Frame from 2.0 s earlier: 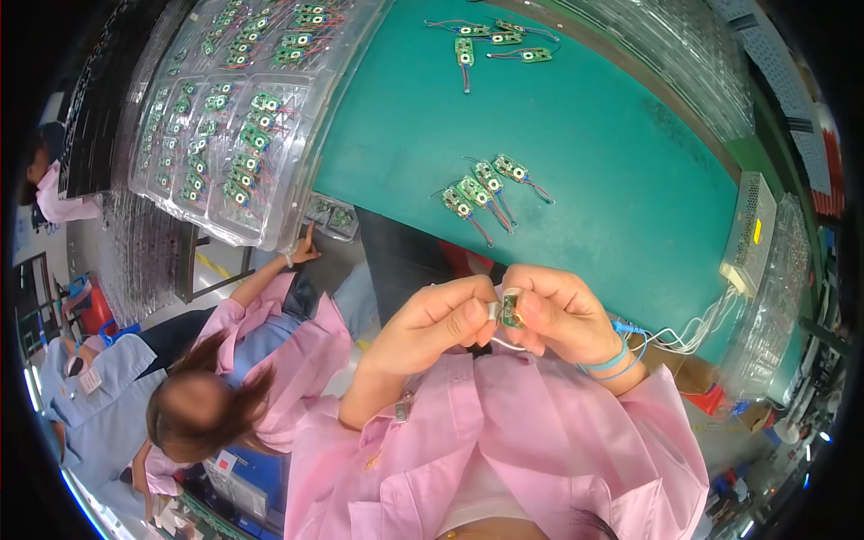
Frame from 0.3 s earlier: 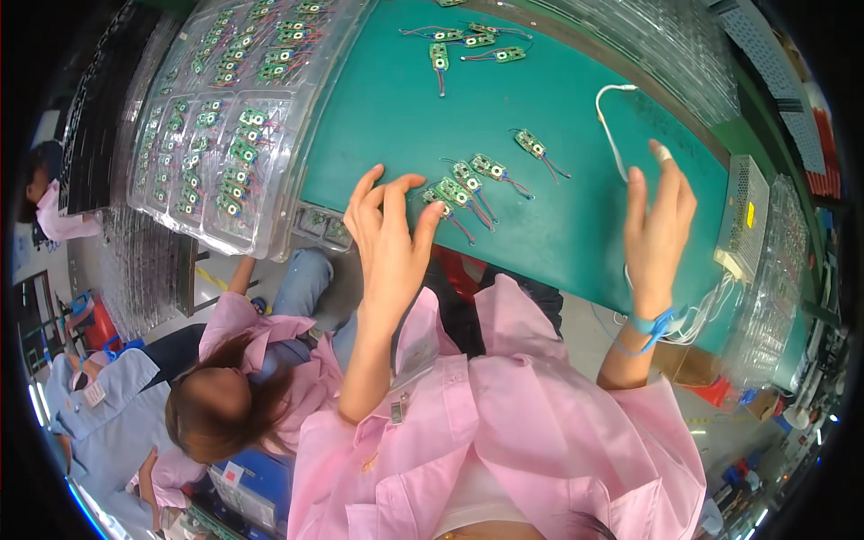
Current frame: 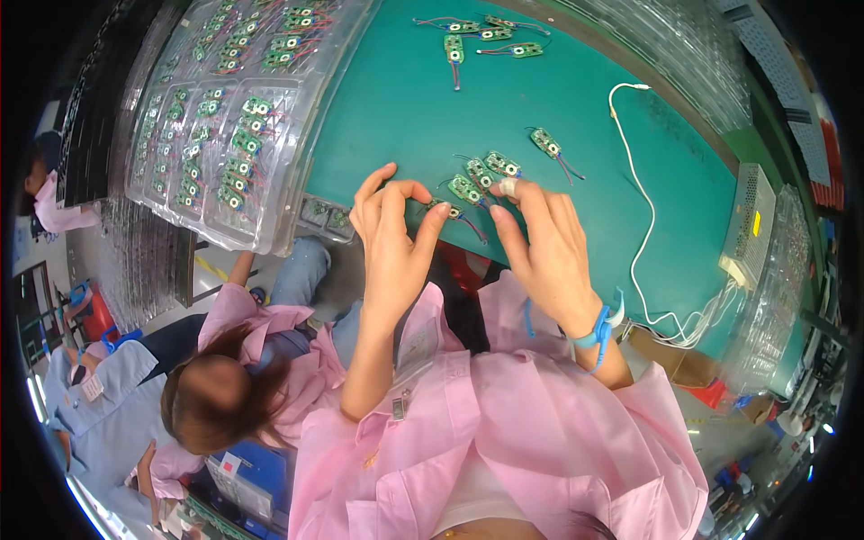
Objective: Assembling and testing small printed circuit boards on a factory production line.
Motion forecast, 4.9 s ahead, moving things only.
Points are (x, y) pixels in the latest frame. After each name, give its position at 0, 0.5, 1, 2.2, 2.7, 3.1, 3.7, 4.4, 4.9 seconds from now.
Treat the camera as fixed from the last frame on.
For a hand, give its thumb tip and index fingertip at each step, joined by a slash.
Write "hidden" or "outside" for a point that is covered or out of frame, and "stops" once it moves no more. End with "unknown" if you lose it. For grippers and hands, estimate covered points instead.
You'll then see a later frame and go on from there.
small green circuit board with wires: (443, 208) (421, 225) (412, 239) (411, 283) (346, 351) (297, 354) (353, 377) (355, 374) (356, 381)
small green circuit board with wires: (464, 189) (449, 186) (455, 198) (436, 255) (364, 329) (308, 333) (374, 349) (376, 350) (377, 358)
small green circuit board with wires: (479, 173) (479, 173) (479, 173) (551, 168) (497, 197) (495, 198) (501, 201) (495, 200) (482, 200)
left hand: (437, 207)/(421, 193) (414, 223)/(414, 211) (411, 226)/(409, 212) (405, 261)/(406, 253) (336, 330)/(344, 324) (286, 341)/(294, 335) (343, 350)/(354, 346) (347, 352)/(357, 345) (351, 361)/(357, 350)
right hand: (499, 218)/(503, 190) (459, 201)/(459, 168) (461, 214)/(455, 189) (482, 229)/(486, 215) (429, 267)/(426, 253) (423, 272)/(416, 256) (441, 273)/(424, 245) (438, 263)/(428, 239) (436, 263)/(425, 240)

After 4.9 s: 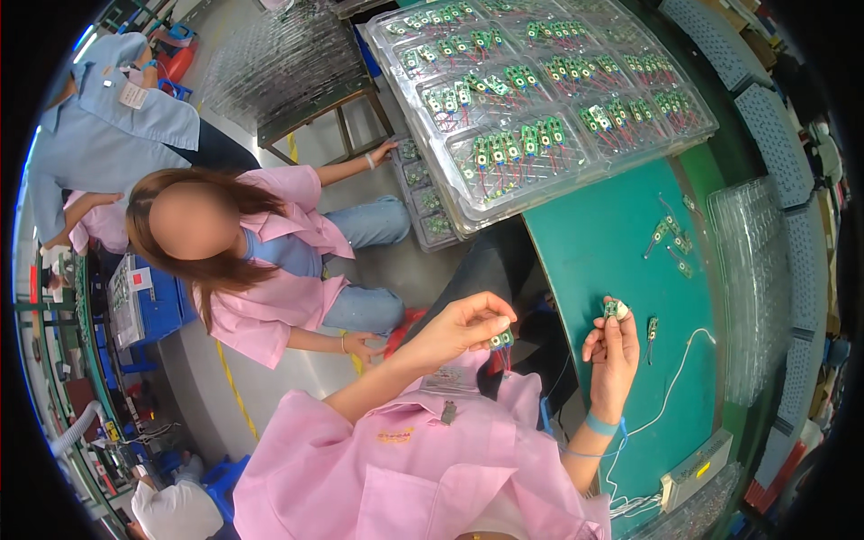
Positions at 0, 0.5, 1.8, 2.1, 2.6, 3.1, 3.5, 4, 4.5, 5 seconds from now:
small green circuit board with wires: (495, 340) (521, 368) (515, 372) (511, 369) (495, 351) (496, 346) (497, 346) (505, 339) (499, 234) outside
small green circuit board with wires: (506, 337) (535, 364) (524, 370) (520, 367) (504, 349) (506, 343) (509, 345) (518, 335) (520, 230) outside
small green circuit board with wires: (612, 308) (583, 346) (544, 354) (541, 353) (522, 334) (524, 328) (526, 331) (535, 329) (541, 223) outside
left hand: (509, 323)/(514, 321) (537, 349)/(541, 346) (531, 357)/(538, 345) (528, 353)/(533, 339) (509, 334)/(513, 327) (511, 330)/(516, 324) (519, 330)/(524, 326) (526, 321)/(530, 318) (526, 212)/(532, 198) outside
right hand: (615, 318)/(611, 301) (584, 356)/(595, 327) (537, 365)/(542, 352) (531, 365)/(538, 352) (519, 343)/(528, 335) (524, 340)/(529, 336) (530, 339)/(533, 332) (585, 335)/(579, 327) (608, 333)/(600, 327) (608, 316)/(612, 309)

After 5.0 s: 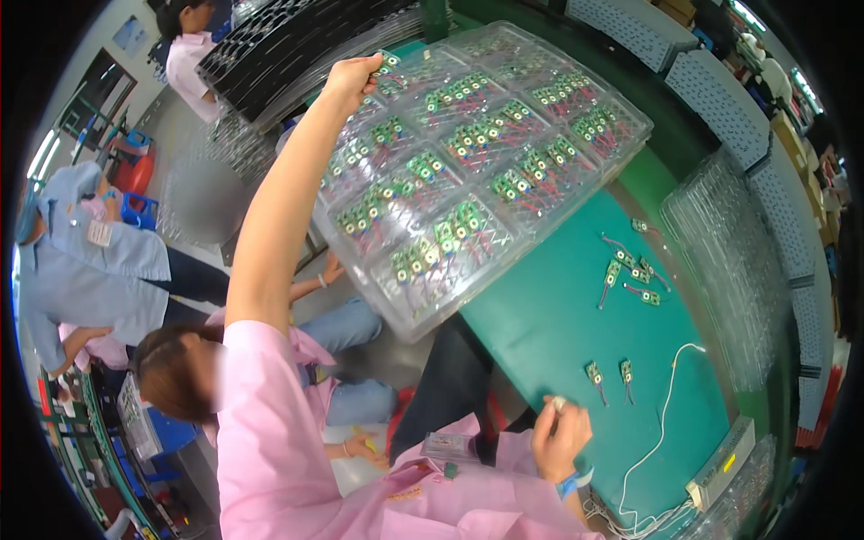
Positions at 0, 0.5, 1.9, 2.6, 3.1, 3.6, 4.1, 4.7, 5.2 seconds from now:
small green circuit board with wires: (377, 72) (407, 57) hidden hidden hidden hidden hidden hidden hidden
small green circuit board with wires: (383, 66) (413, 53) hidden hidden hidden hidden hidden hidden hidden
small green circuit board with wires: (391, 61) (420, 49) hidden hidden hidden hidden hidden hidden hidden
small green circuit board with wires: (594, 373) (594, 373) (594, 373) (594, 373) (594, 382) (555, 383) (546, 370) (564, 374) (535, 375)
small green circuit board with wires: (625, 370) (625, 370) (625, 370) (625, 370) (625, 370) (625, 370) (623, 352) (576, 355) (540, 367)
left hand: (389, 53)/(391, 62) (422, 43)/(419, 50) (373, 72)/(369, 64) (488, 503)/(501, 483) (366, 368)/(343, 341) (515, 416)/(525, 393) (573, 380)/(577, 377) (594, 368)/(597, 364) (565, 364)/(567, 352)
right hand: (550, 409)/(553, 403) (553, 395)/(550, 386) (542, 407)/(544, 399) (571, 423)/(585, 412) (580, 419)/(592, 412) (582, 411)/(586, 403) (645, 381)/(658, 373) (611, 373)/(615, 363) (637, 373)/(637, 360)

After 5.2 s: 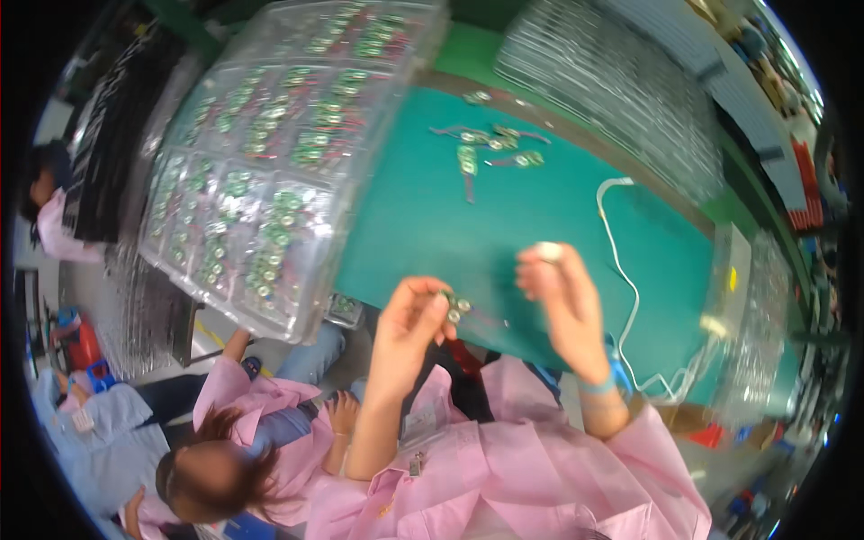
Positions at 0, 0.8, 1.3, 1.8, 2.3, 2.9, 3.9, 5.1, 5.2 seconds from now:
small green circuit board with wires: (452, 315) (334, 378) (152, 167) (209, 87) hidden hidden hidden hidden hidden
small green circuit board with wires: (458, 302) (330, 364) (153, 151) (212, 78) hidden hidden hidden hidden hidden
left hand: (444, 301)/(444, 286) (320, 373)/(314, 353) (129, 159)/(143, 152) (201, 72)/(202, 82) (184, 87)/(187, 89) (492, 480)/(492, 463) (473, 499)/(479, 486) outside outside
right hand: (530, 275)/(524, 258) (774, 496)/(699, 521) (600, 252)/(546, 265) (528, 270)/(517, 272) (523, 281)/(510, 289) (517, 339)/(503, 343) unknown

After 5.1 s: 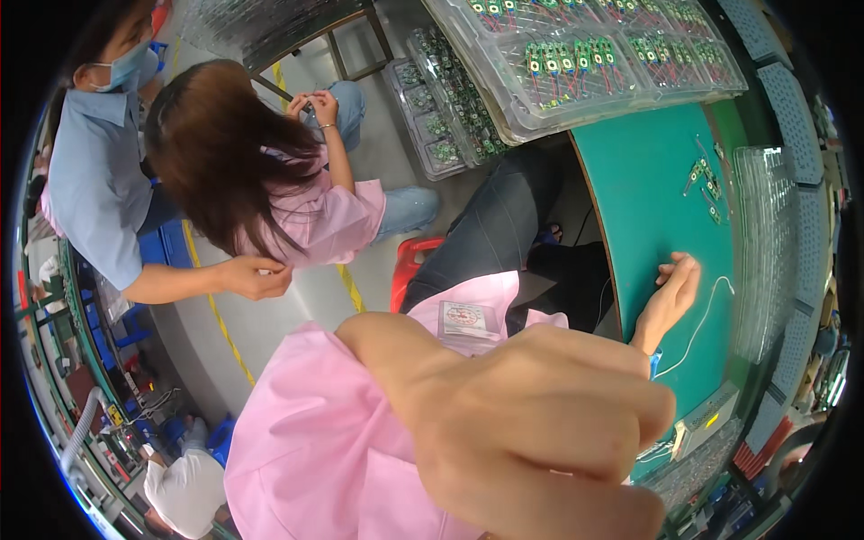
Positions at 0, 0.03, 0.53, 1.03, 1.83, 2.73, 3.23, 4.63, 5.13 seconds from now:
white USB test cable: (695, 333) (695, 333) (695, 333) (695, 333) (695, 333) (695, 333) (712, 291) (615, 313) (604, 317)
left hand: outside/(627, 472) outside/(627, 479) (670, 454)/(604, 494) (685, 413)/(633, 458) (709, 309)/(693, 307) (683, 193)/(673, 224) (695, 225)/(677, 255) (652, 218)/(655, 238) (647, 230)/(649, 250)
right hand: (690, 260)/(672, 257) (690, 259)/(672, 257) (690, 259)/(672, 257) (689, 257)/(673, 253) (711, 212)/(708, 209) (699, 222)/(703, 224) (721, 290)/(725, 296) (716, 248)/(718, 240) (701, 169)/(710, 176)

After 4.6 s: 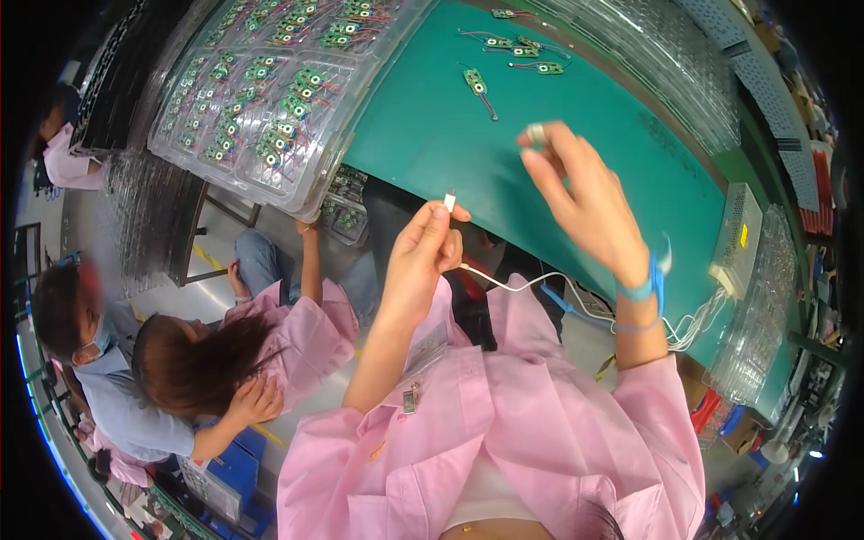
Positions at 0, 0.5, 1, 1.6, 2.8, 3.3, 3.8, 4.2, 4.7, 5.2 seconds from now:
small green circuit board with wires: (475, 81) (477, 82) (516, 234) (531, 256) (526, 254) (504, 279) (482, 335) (642, 345) (535, 195) (483, 222)
white USB test cable: (520, 288) (504, 304) (519, 297) (530, 303) (531, 299) (521, 331) (501, 370) (491, 361) (499, 351) (498, 341)
left hand: (438, 208)/(464, 216) (435, 229)/(462, 237) (478, 233)/(497, 255) (502, 248)/(515, 273) (488, 243)/(495, 273) (485, 264)/(487, 293) (471, 312)/(471, 343) (427, 299)/(434, 327) (423, 284)/(447, 306) (441, 290)/(455, 290)
right hand: (532, 163)/(533, 148) (474, 90)/(492, 84) (530, 229)/(511, 229) (540, 246)/(527, 250) (549, 215)/(523, 274) (517, 265)/(514, 301) (515, 310)/(513, 341) (658, 325)/(632, 326) (553, 203)/(560, 182) (471, 292)/(454, 272)

